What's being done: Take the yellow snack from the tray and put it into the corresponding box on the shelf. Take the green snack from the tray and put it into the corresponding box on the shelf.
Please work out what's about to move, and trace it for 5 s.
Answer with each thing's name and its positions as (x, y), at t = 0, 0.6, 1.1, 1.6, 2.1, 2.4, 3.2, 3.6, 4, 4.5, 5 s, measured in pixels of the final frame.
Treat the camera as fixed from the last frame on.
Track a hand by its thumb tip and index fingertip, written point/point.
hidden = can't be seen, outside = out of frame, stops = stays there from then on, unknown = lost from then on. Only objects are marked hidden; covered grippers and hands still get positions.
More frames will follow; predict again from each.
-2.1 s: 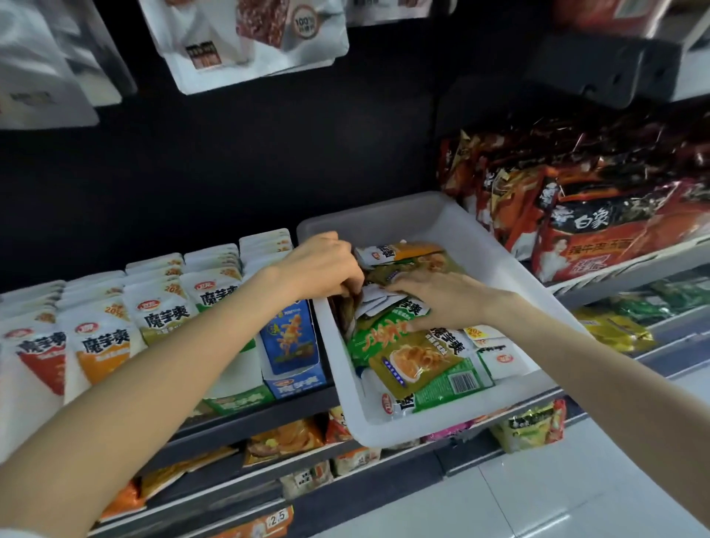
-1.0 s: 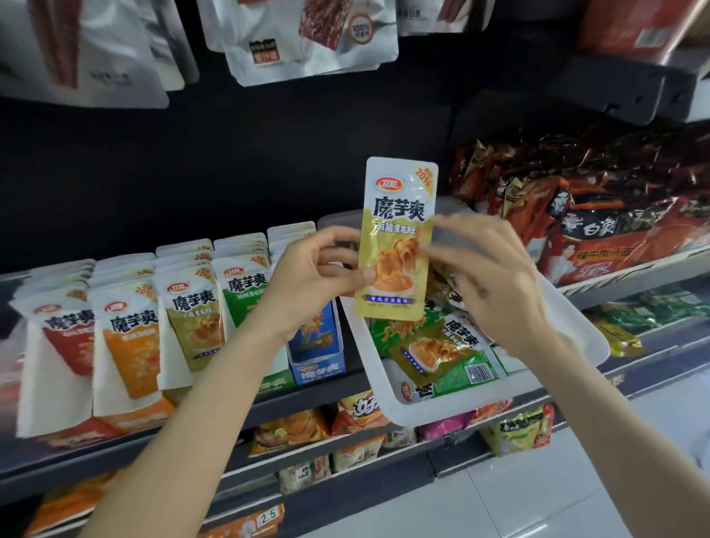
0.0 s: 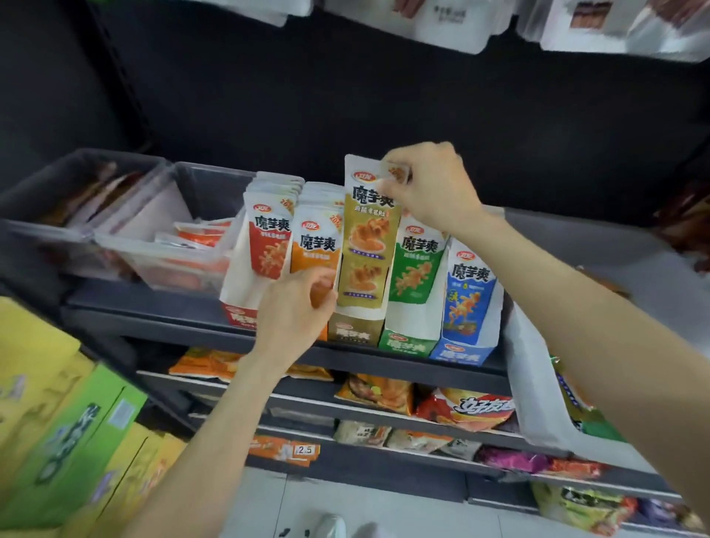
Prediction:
yellow snack packet: (372, 216) (370, 261) (370, 261) (370, 261) (370, 261) (370, 261) (370, 261) hidden hidden hidden hidden
yellow snack packet: (572, 394) (572, 394) (572, 394) (599, 377) (597, 379) (618, 357) (415, 206) (364, 265) (371, 255) stops
green snack packet: (601, 420) (601, 420) (601, 420) (601, 420) (601, 420) (601, 420) (601, 420) (601, 420) (601, 420) (601, 420) (607, 397)
left hand: (336, 287)/(334, 269) (340, 283)/(343, 263) (601, 343)/(603, 328) (617, 416)/(587, 344) (600, 413)/(586, 351) (625, 370)/(639, 346) (337, 284)/(323, 250) (337, 283)/(333, 267) (387, 263)/(384, 240) (609, 344)/(607, 322) (628, 381)/(634, 361)
right hand: (379, 178)/(385, 182) (406, 217)/(413, 199) (636, 394)/(627, 366) (620, 397)/(620, 353) (627, 401)/(617, 336) (670, 380)/(680, 369) (440, 183)/(444, 188) (370, 232)/(376, 216) (434, 256)/(433, 235) (633, 403)/(625, 372) (657, 368)/(649, 353)

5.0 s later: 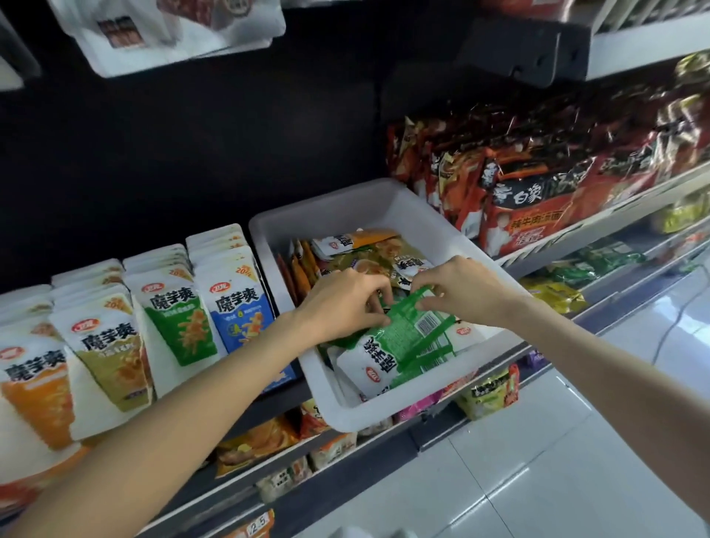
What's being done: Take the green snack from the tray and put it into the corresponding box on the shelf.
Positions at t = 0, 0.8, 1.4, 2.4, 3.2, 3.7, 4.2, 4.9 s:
green snack packet: (394, 342) (293, 270) (153, 280) (178, 329) (178, 329) (178, 329) (178, 329) hidden
green snack packet: (422, 364) (422, 364) (422, 364) (422, 364) (401, 336) (396, 222) (216, 261) (156, 333)
left hand: (396, 322)/(395, 302) (298, 274)/(277, 241) (149, 345)/(122, 304) (160, 356)/(146, 331) (406, 337)/(413, 296) (364, 220)/(349, 210) (207, 292)/(193, 255) (157, 366)/(126, 323)
right hand: (410, 300)/(406, 288) (334, 309)/(331, 285) (163, 239)/(164, 234) (194, 280)/(184, 255) (418, 313)/(419, 294) (429, 247)/(440, 264) (268, 260)/(267, 211) (149, 294)/(145, 280)

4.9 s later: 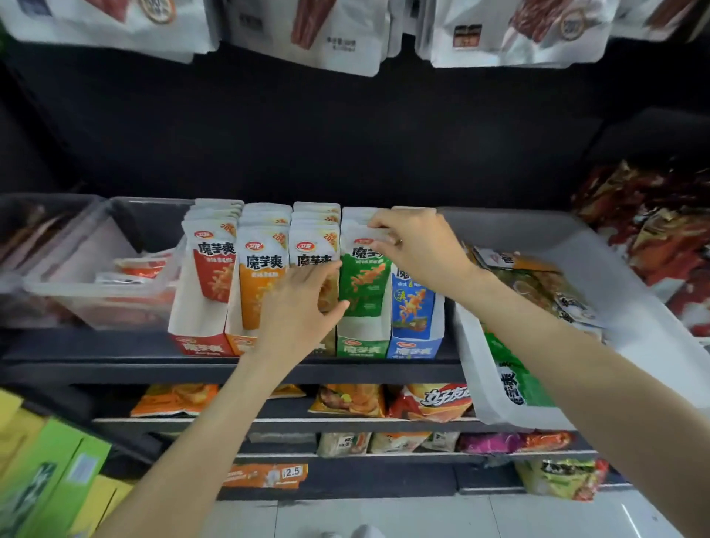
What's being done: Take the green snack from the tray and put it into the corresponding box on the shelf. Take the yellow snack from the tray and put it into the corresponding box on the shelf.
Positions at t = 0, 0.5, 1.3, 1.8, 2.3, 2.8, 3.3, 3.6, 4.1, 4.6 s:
green snack packet: (505, 332) (505, 332) (526, 335) (559, 299) (496, 285) (385, 253) (366, 275) (382, 288) stops
green snack packet: (505, 344) (505, 344) (505, 344) (505, 344) (505, 344) (505, 344) (505, 344) (505, 344) (527, 348) (543, 319)
left hand: (348, 298)/(338, 255) (348, 314)/(340, 267) (511, 372)/(550, 317) (552, 272)/(552, 273) (483, 263)/(482, 236) (385, 251)/(377, 229) (359, 269)/(338, 225) (366, 247)/(359, 221) (561, 355)/(565, 313) (557, 308)/(576, 304)
right hand: (372, 239)/(372, 228) (421, 258)/(413, 240) (551, 362)/(542, 320) (584, 305)/(585, 266) (547, 255)/(534, 261) (417, 230)/(408, 207) (393, 250)/(373, 240) (411, 253)/(400, 246) (564, 364)/(555, 328) (607, 311)/(581, 309)

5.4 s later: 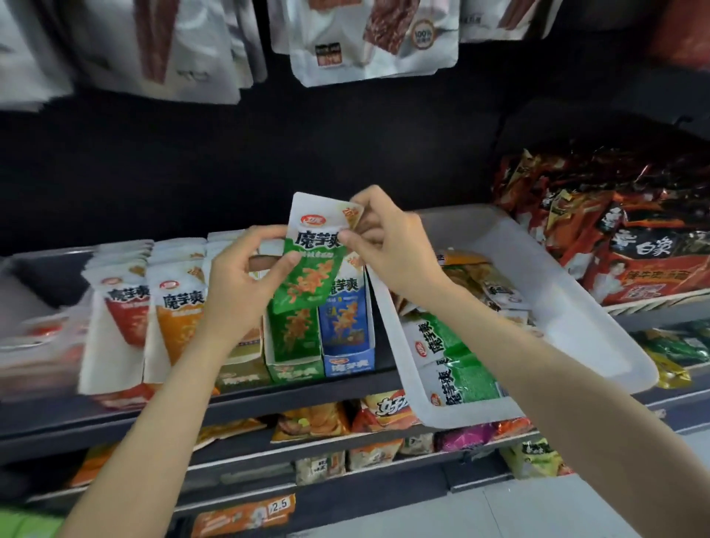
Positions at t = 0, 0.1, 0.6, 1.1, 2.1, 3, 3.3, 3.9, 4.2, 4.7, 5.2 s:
green snack packet: (314, 253) (297, 265) (290, 304) (290, 319) stops
yellow snack packet: (488, 286) (488, 286) (488, 286) (498, 278) (522, 258) (442, 248) (340, 266) (226, 297) (234, 302) stops
green snack packet: (433, 336) (433, 336) (433, 336) (433, 336) (433, 336) (433, 336) (433, 336) (433, 336) (433, 336) (433, 336) (456, 342)
left hand: (301, 248)/(297, 227) (286, 262)/(281, 246) (271, 275)/(268, 250) (351, 260)/(363, 255) (492, 248)/(494, 251) (415, 259)/(424, 238) (321, 286)/(321, 271) (207, 333)/(199, 303) (211, 334)/(206, 306) (408, 308)/(417, 293) (475, 362)/(456, 312)
right hand: (340, 232)/(350, 216) (317, 241)/(325, 224) (306, 267)/(304, 242) (440, 266)/(438, 258) (559, 260)/(555, 238) (459, 222)/(457, 217) (363, 238)/(366, 239) (235, 259)/(231, 261) (241, 271)/(226, 250) (483, 313)/(478, 300) (485, 350)/(473, 309)

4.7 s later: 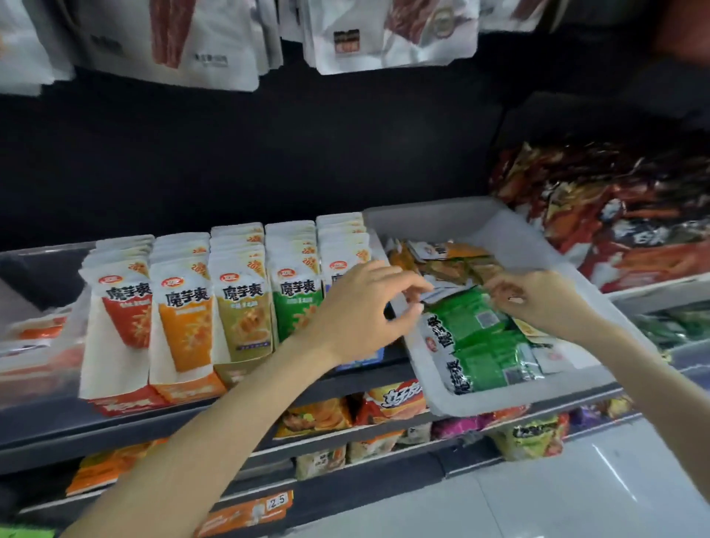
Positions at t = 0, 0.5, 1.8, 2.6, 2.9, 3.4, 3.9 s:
green snack packet: (460, 319) (460, 332) (309, 266) (302, 319) stops
left hand: (424, 299)/(431, 285) (481, 351)/(459, 303) (310, 279)/(299, 266) (283, 285)/(270, 266) (420, 296)/(424, 282) (483, 370)/(475, 334) (494, 361)/(478, 333)
right hand: (489, 303)/(483, 290) (490, 339)/(476, 300) (326, 252)/(347, 252) (325, 264)/(330, 241) (486, 296)/(480, 282) (499, 355)/(493, 327) (509, 345)/(515, 326)

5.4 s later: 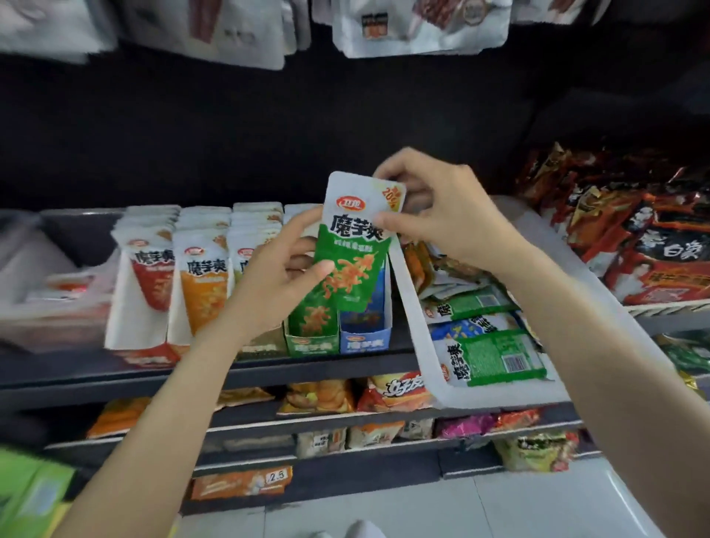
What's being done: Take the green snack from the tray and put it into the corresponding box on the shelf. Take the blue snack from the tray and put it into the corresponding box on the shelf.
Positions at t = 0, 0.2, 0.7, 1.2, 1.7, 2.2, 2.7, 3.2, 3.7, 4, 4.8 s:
green snack packet: (355, 241) (305, 254) (307, 276) (309, 292) stops
yellow snack packet: hidden hidden (509, 281) (509, 281) (509, 281) (505, 299) (536, 260) (430, 237) (326, 291) (237, 247) (268, 276)
left hand: (331, 263)/(332, 210) (281, 276)/(276, 230) (288, 332)/(279, 296) (311, 304)/(314, 282) (498, 313)/(499, 284) (483, 324)/(498, 287) (536, 269)/(544, 244) (397, 223)/(394, 204) (306, 286)/(318, 232) (183, 244)/(143, 204) (241, 267)/(231, 245)
right hand: (372, 217)/(374, 177) (316, 224)/(323, 213) (317, 237)/(316, 221) (405, 253)/(397, 230) (525, 320)/(519, 292) (513, 338)/(511, 302) (626, 237)/(610, 243) (454, 260)/(440, 246) (336, 283)/(318, 223) (268, 236)/(268, 237) (269, 243)/(278, 218)

